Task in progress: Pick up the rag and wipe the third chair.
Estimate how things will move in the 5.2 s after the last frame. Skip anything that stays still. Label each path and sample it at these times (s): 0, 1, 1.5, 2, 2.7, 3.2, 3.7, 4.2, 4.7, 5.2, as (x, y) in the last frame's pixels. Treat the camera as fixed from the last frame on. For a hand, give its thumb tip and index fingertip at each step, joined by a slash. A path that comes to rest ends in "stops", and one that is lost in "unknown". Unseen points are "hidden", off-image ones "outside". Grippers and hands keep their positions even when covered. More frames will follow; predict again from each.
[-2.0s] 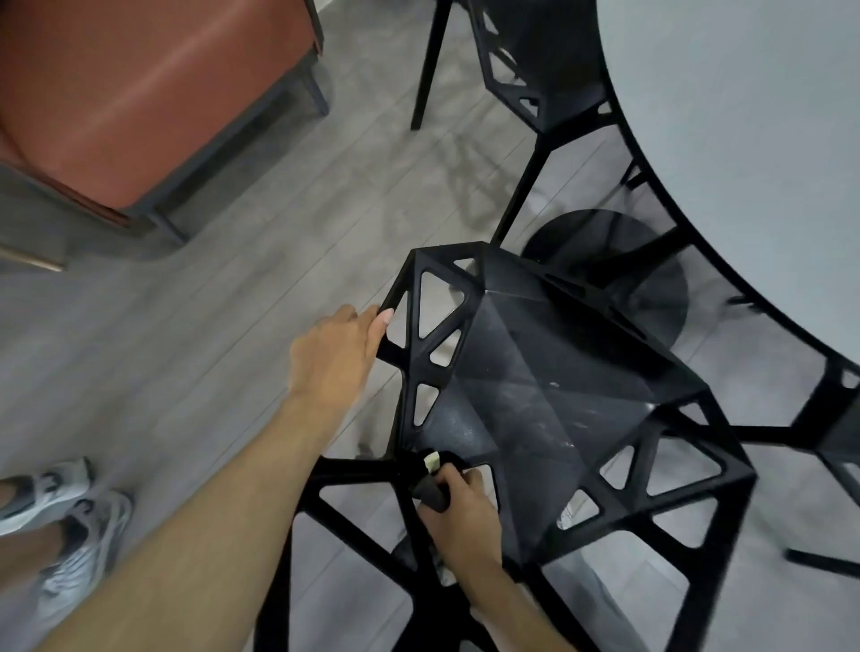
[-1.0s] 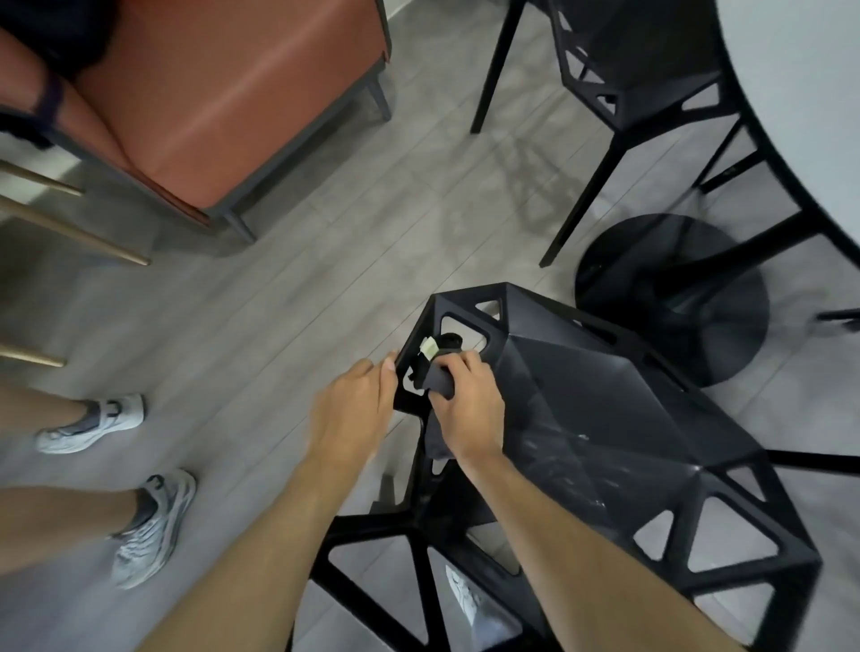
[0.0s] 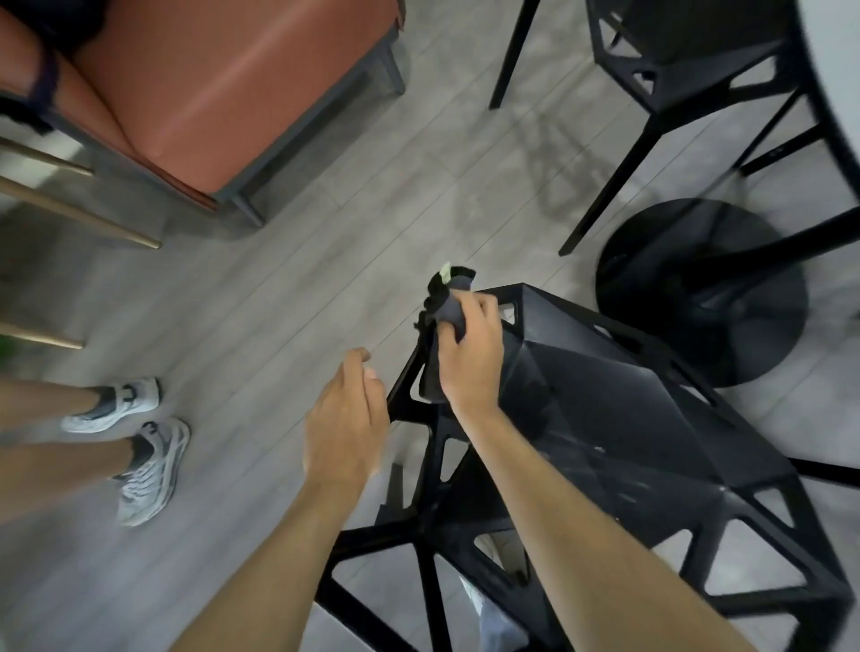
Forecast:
dark grey rag: (447, 309) (506, 318) (447, 376) (463, 392) (425, 513) (438, 524) (493, 306) (484, 292) (584, 326) (526, 299)
left hand: (363, 370)/(365, 358) (366, 371)/(365, 379) (371, 369)/(370, 381) (373, 369)/(371, 387) (378, 371)/(370, 389) (376, 371)/(369, 387) (372, 372)/(370, 391) (379, 372)/(375, 392) (377, 370)/(376, 393) (400, 374)/(381, 391)
right hand: (442, 320)/(443, 299) (499, 336)/(506, 313) (455, 418)/(455, 393) (463, 430)/(463, 403) (440, 542)/(420, 513) (461, 552)/(432, 530) (492, 327)/(495, 297) (482, 317)/(487, 282) (597, 353)/(590, 311) (529, 332)/(525, 288)

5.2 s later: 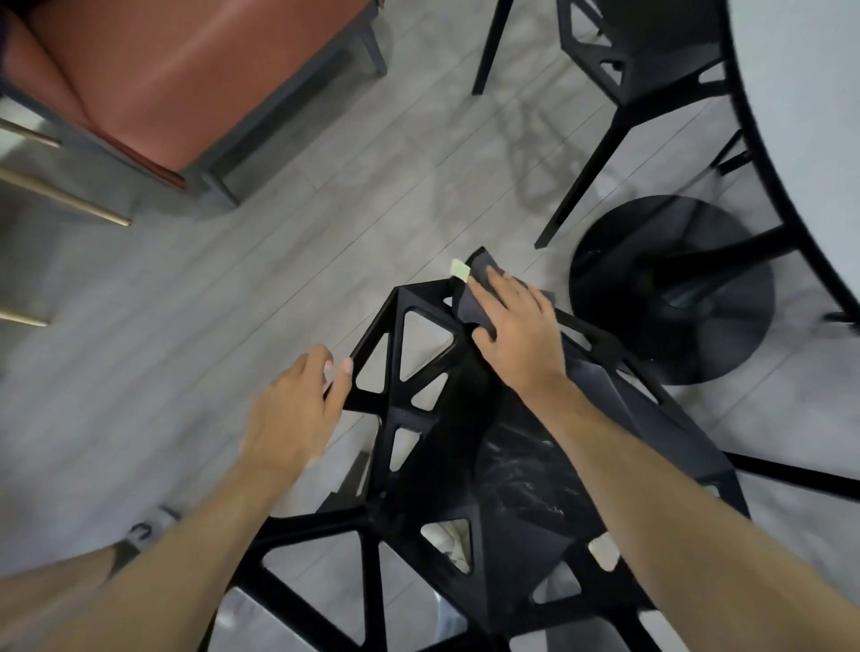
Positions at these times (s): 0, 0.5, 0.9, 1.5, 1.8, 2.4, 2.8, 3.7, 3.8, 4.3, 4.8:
dark grey rag: (481, 290) (604, 372) (547, 345) (670, 529) (681, 545) outside outside (609, 532) (607, 501) (604, 484) (528, 351)
black geometric lattice chair: (494, 481) (494, 481) (494, 481) (494, 481) (492, 496) (444, 514) (425, 509) stops
left hand: (342, 362)/(327, 380) (353, 366)/(325, 337) (450, 453)/(424, 399) outside outside outside outside outside outside outside outside
right hand: (483, 324)/(481, 279) (604, 414)/(605, 360) (556, 384)/(528, 334) (690, 552)/(642, 513) (706, 580)/(662, 540) outside outside (619, 569)/(609, 522) (611, 523)/(602, 475) (606, 509)/(595, 460) (529, 372)/(525, 332)

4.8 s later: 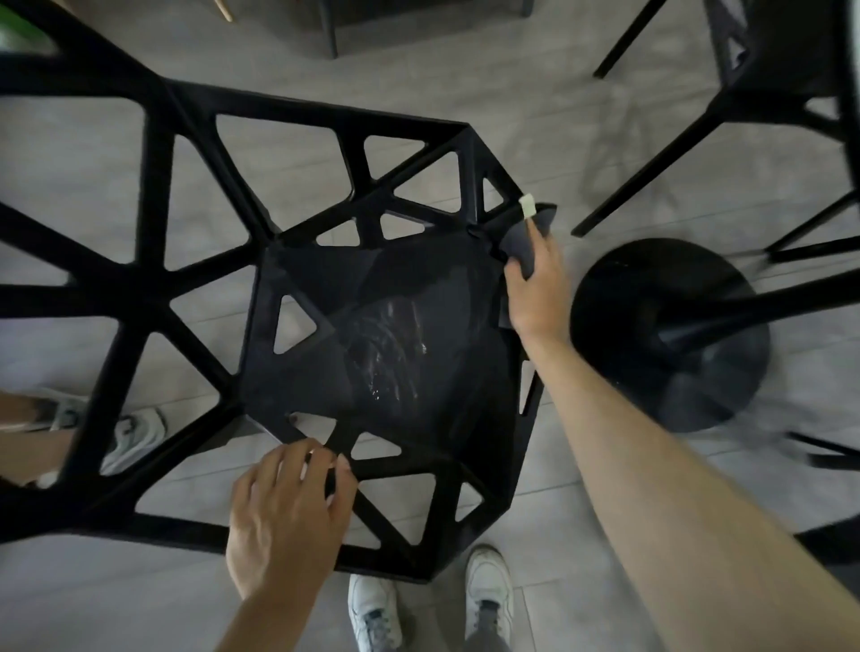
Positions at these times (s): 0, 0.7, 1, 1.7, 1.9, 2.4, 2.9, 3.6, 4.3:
dark grey rag: (521, 242) (507, 278) (485, 414) (446, 260) (448, 316) (400, 252) (386, 391) (341, 406) (303, 400)
left hand: (331, 460)/(316, 466) (331, 461)/(320, 470) (324, 458)/(319, 472) (323, 458)/(319, 474) (324, 459)/(318, 473) (326, 458)/(321, 472) (249, 425)/(248, 454) (197, 423)/(190, 451) (202, 427)/(192, 458)
right hand: (511, 259)/(528, 225) (485, 301)/(490, 265) (455, 454)/(452, 410) (429, 294)/(417, 255) (417, 349)/(410, 310) (392, 284)/(373, 250) (368, 432)/(351, 394) (329, 439)/(309, 405) (288, 440)/(265, 405)

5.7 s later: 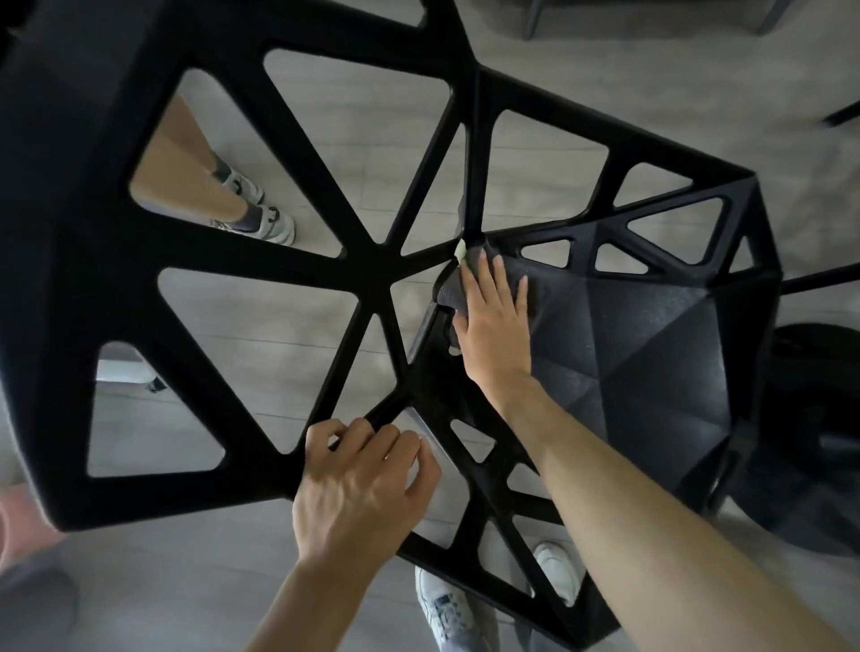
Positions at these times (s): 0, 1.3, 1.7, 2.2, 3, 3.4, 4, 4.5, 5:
dark grey rag: (480, 284) (581, 528) (492, 445) (595, 619) (601, 630) (610, 609) (495, 616) (550, 627) (425, 546)
left hand: (408, 433)/(397, 463) (411, 432)/(396, 465) (411, 431)/(396, 466) (429, 436)/(416, 483) (509, 520)/(489, 531) (509, 519)/(489, 531) (409, 539)/(414, 532) (125, 315)/(71, 169) (157, 224)/(41, 24)
right hand: (461, 310)/(470, 262) (563, 563)/(538, 506) (466, 462)/(456, 416) (574, 643)/(554, 583) (593, 651)/(576, 605) (582, 624)/(575, 574) (467, 646)/(476, 579) outside/(523, 599) (376, 546)/(401, 492)

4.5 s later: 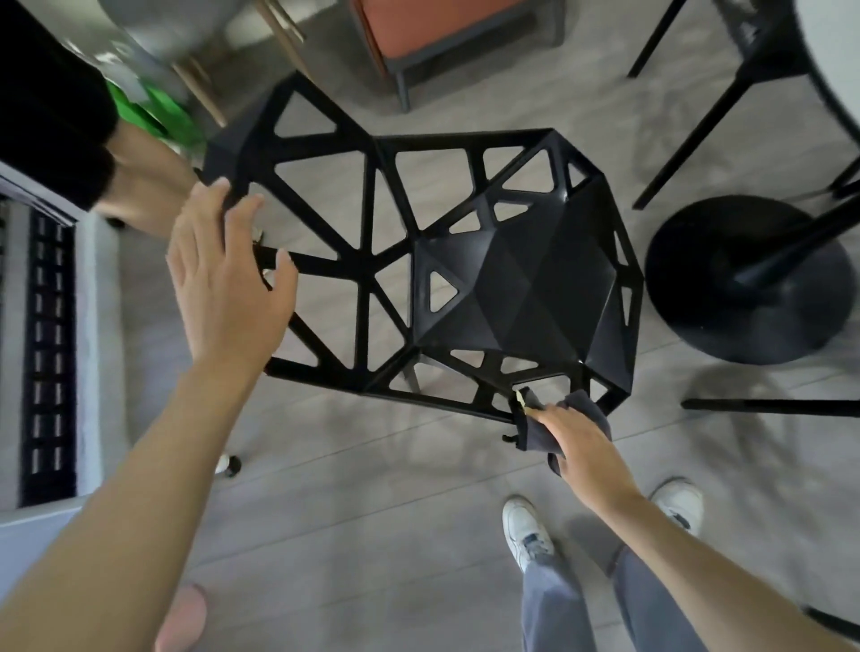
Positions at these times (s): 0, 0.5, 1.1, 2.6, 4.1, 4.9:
dark grey rag: (554, 423) (453, 400) (546, 419) (405, 362) (383, 368) (392, 380)
left hand: (275, 254)/(252, 206) (267, 232)/(216, 178) (266, 235)/(226, 186) (267, 241)/(235, 189) (267, 243)/(245, 193) (270, 245)/(251, 200)
right hand: (562, 453)/(530, 413) (424, 412)/(427, 377) (538, 448)/(520, 391) (403, 355)/(409, 366) (386, 371)/(394, 380) (364, 398)/(369, 402)

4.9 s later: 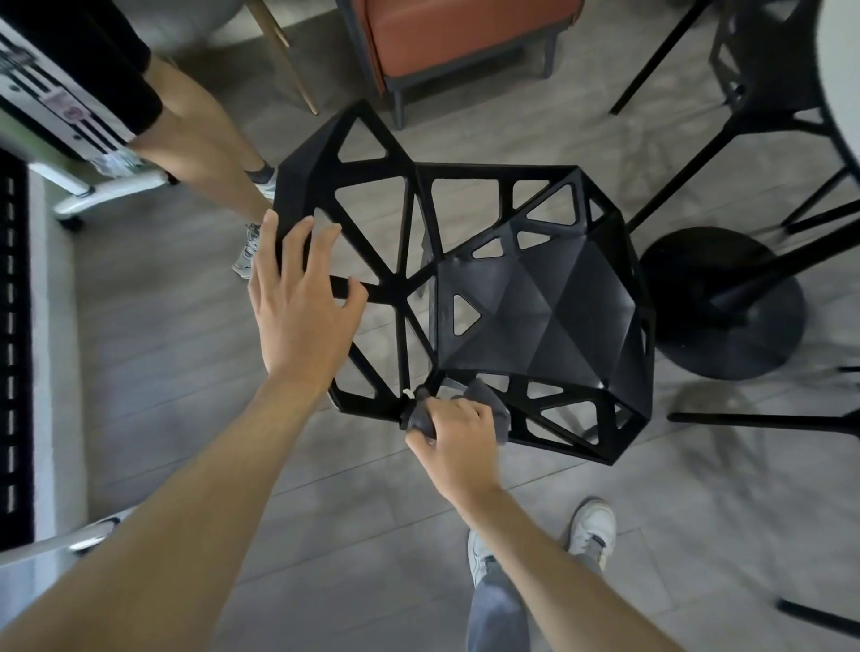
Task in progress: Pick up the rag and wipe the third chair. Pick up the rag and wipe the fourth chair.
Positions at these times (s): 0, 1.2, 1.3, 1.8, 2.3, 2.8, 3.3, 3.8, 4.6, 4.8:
dark grey rag: (454, 413) (588, 471) (609, 464) (744, 476) outside hidden hidden hidden outside outside
left hand: (346, 278)/(328, 232) (372, 269)/(332, 218) (401, 268)/(358, 216) (532, 271)/(508, 210) outside/(840, 433) outside unknown
right hand: (425, 432)/(432, 436) (632, 443)/(599, 458) (660, 434)/(621, 456) (803, 437)/(766, 446) outside unknown

